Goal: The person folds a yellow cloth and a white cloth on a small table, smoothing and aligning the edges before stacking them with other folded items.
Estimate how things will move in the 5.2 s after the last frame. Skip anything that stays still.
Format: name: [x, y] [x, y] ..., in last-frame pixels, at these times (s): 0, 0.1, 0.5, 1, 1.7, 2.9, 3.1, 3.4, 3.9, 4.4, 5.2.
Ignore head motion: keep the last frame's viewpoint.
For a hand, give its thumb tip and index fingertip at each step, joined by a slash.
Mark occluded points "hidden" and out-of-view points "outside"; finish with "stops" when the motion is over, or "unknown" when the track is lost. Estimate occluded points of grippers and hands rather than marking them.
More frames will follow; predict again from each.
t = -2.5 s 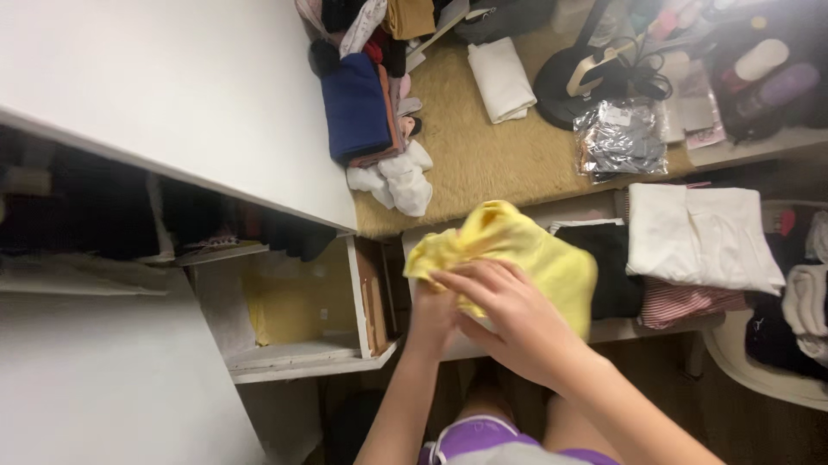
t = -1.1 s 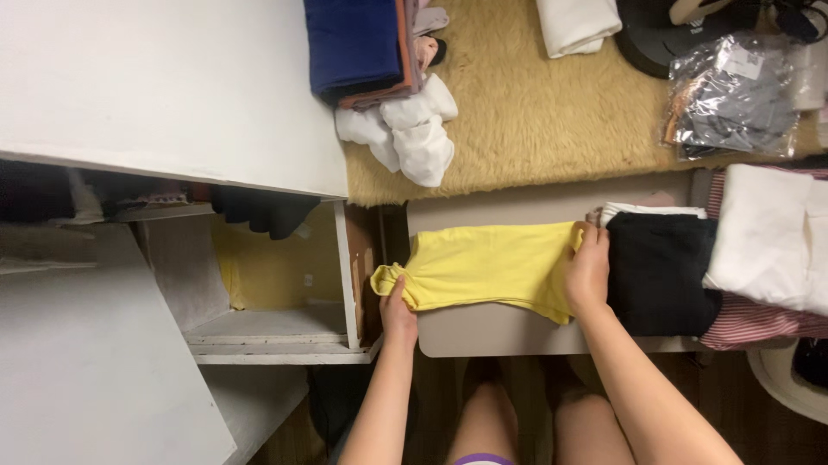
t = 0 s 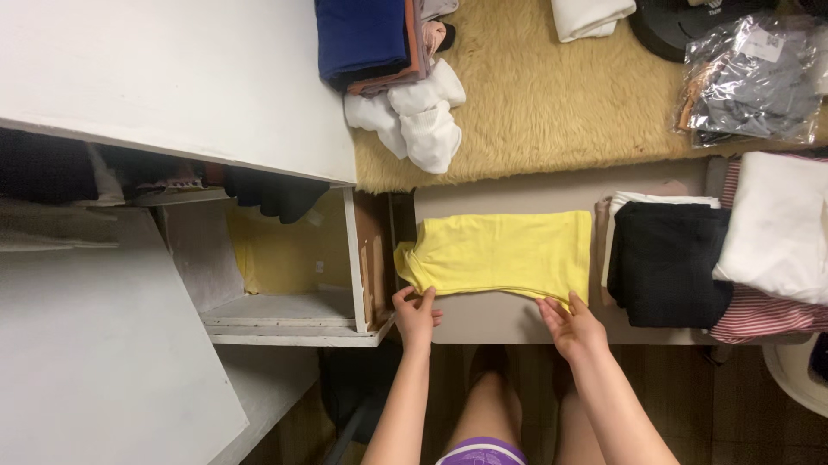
left hand: [431, 288]/[416, 291] [433, 287]/[418, 289] [430, 287]/[421, 288] [410, 277]/[411, 276] [410, 280]/[408, 276] [483, 278]/[473, 227] [473, 254]/[449, 217] [410, 269]/[418, 286] [398, 253]/[402, 240] [383, 259]/[371, 240] [410, 291]/[399, 270]
right hand: [574, 295]/[562, 299] [576, 291]/[562, 296] [581, 289]/[563, 294] [577, 296]/[567, 294] [564, 303]/[565, 304] [522, 267]/[553, 227] [526, 270]/[555, 227] [531, 269]/[563, 227] [471, 311]/[451, 280] [453, 263]/[444, 256] [443, 267]/[433, 257]

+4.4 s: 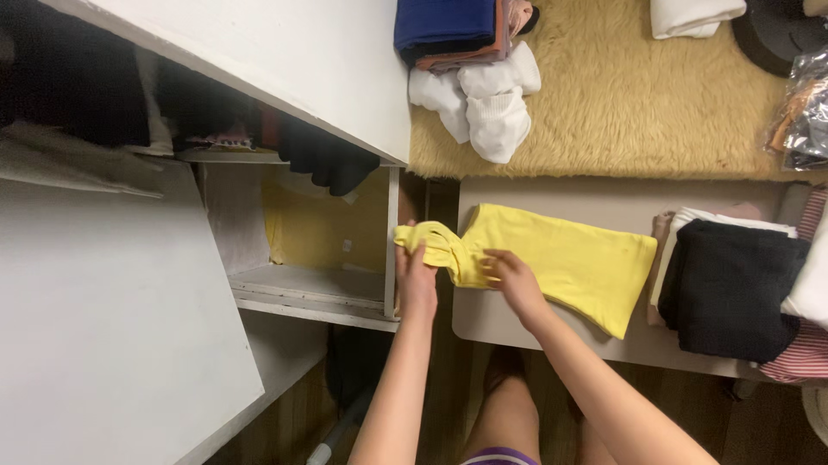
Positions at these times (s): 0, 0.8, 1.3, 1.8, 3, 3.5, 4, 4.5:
yellow top: [543, 258] [557, 261] [568, 258] [564, 264] [572, 269] [567, 261] [588, 265] [626, 280]
left hand: [422, 244]/[410, 223] [449, 282]/[440, 258] [490, 282]/[472, 260] [503, 300]/[498, 254] [503, 243]/[524, 217] [501, 297]/[498, 248] [517, 298]/[522, 248] [607, 299]/[611, 244]
right hand: [494, 259]/[483, 250] [486, 262]/[474, 250] [543, 277]/[532, 262] [584, 279]/[578, 270] [503, 309]/[497, 307] [534, 286]/[549, 250] [549, 274]/[539, 269] [663, 276]/[620, 247]

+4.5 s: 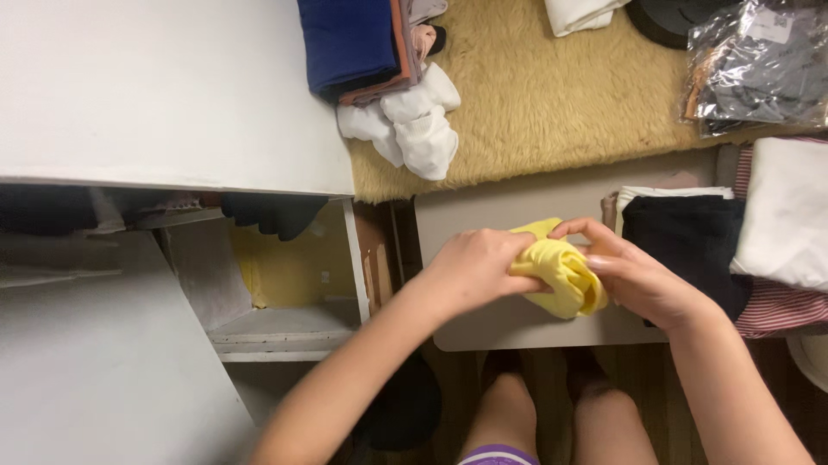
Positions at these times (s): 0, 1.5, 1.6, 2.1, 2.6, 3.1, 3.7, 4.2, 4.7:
yellow top: [559, 269] [492, 267] [489, 267] [509, 257] [510, 261] [514, 261] stops
left hand: [543, 292]/[536, 239] [419, 258]/[400, 249] [414, 257]/[397, 250] [445, 285]/[438, 252] [442, 287]/[436, 254] [462, 293]/[446, 263] [473, 289]/[472, 249] [476, 264]/[468, 224] [464, 243]/[469, 233]
right hand: [587, 260]/[555, 237] [572, 227]/[571, 200] [557, 227]/[552, 208] [474, 243]/[473, 245] [450, 243]/[454, 246] [518, 255]/[518, 249] [543, 269]/[543, 266] [538, 272]/[552, 252] [529, 272]/[532, 253]

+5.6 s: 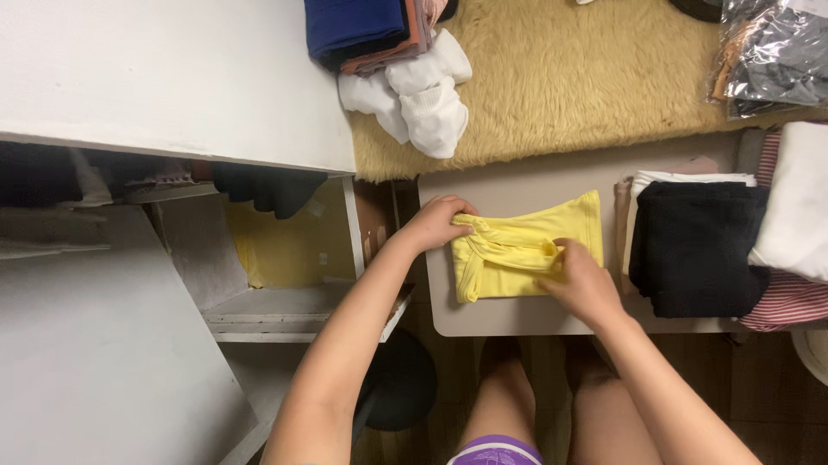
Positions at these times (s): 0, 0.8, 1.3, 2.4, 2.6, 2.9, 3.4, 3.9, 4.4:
yellow top: [528, 253] [528, 250] [527, 251] [525, 252] [521, 256] [520, 252] [532, 248] [552, 246] [553, 249]
left hand: [470, 232]/[472, 216] [468, 231]/[471, 213] [471, 232]/[469, 206] [467, 232]/[471, 205] [470, 233]/[466, 218] [480, 229]/[472, 210] [470, 264]/[445, 252] [525, 279]/[496, 251] [505, 245]/[495, 218]
right hand: [543, 275]/[559, 250] [474, 284]/[493, 287] [463, 295]/[482, 299] [512, 246]/[510, 231] [509, 244]/[505, 227] [523, 244]/[520, 222] [501, 252]/[496, 237] [513, 236]/[507, 238] [523, 231]/[518, 231]

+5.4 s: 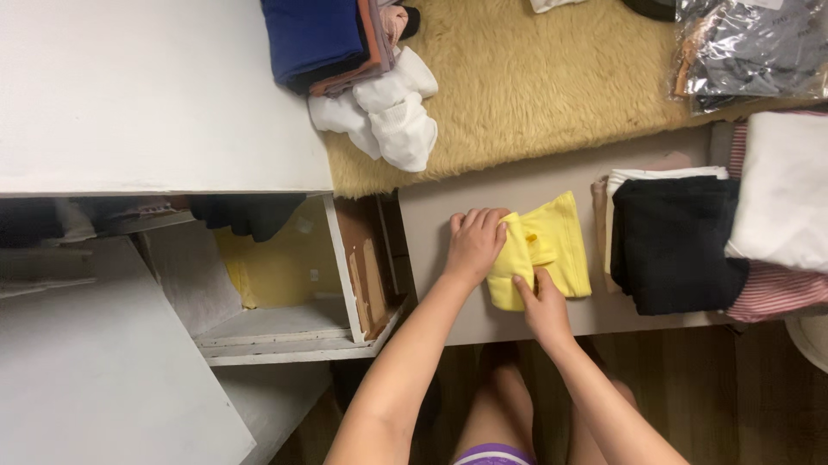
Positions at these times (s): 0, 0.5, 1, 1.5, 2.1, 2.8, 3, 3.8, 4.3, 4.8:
yellow top: [538, 251] [537, 251] [543, 251] [545, 240] [543, 255] [545, 251] [564, 227] outside outside outside
left hand: [504, 225]/[504, 216] [513, 222]/[497, 218] [503, 217]/[476, 199] [513, 269]/[503, 265] [528, 243]/[522, 232] [556, 265]/[535, 212] [576, 249]/[550, 182] outside outside outside
right hand: [515, 278]/[523, 275] [517, 274]/[524, 277] [524, 268]/[536, 274] [504, 266]/[534, 245] [560, 232]/[549, 232] [571, 211]/[544, 219] [591, 178]/[558, 189] outside outside outside

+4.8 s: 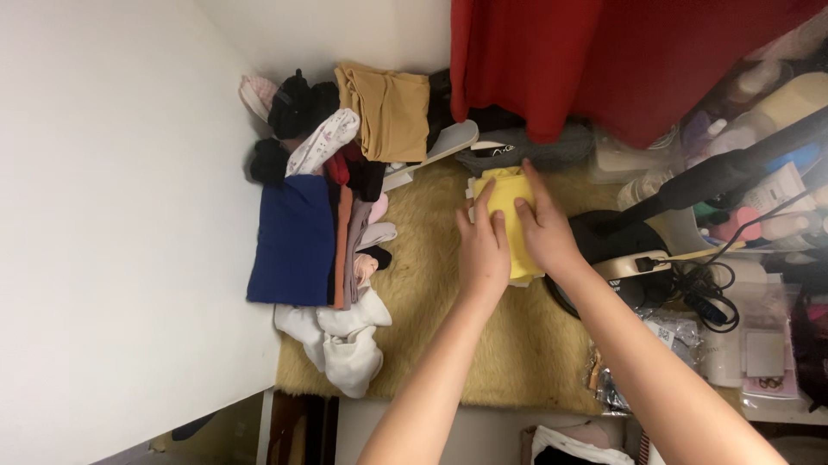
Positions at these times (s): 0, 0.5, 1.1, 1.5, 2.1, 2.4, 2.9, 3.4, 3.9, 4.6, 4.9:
yellow top: [508, 222] [510, 211] [522, 244] stops
white shirt with black label: [789, 452] [789, 452] [789, 452] [789, 452] outside outside outside outside outside outside outside
left hand: [499, 213]/[486, 179] [513, 213]/[502, 180] [522, 226]/[496, 185] outside outside outside outside outside outside outside outside/[361, 443]
right hand: [519, 201]/[527, 161] [517, 209]/[525, 177] [530, 212]/[564, 165] outside outside outside outside outside outside outside outside

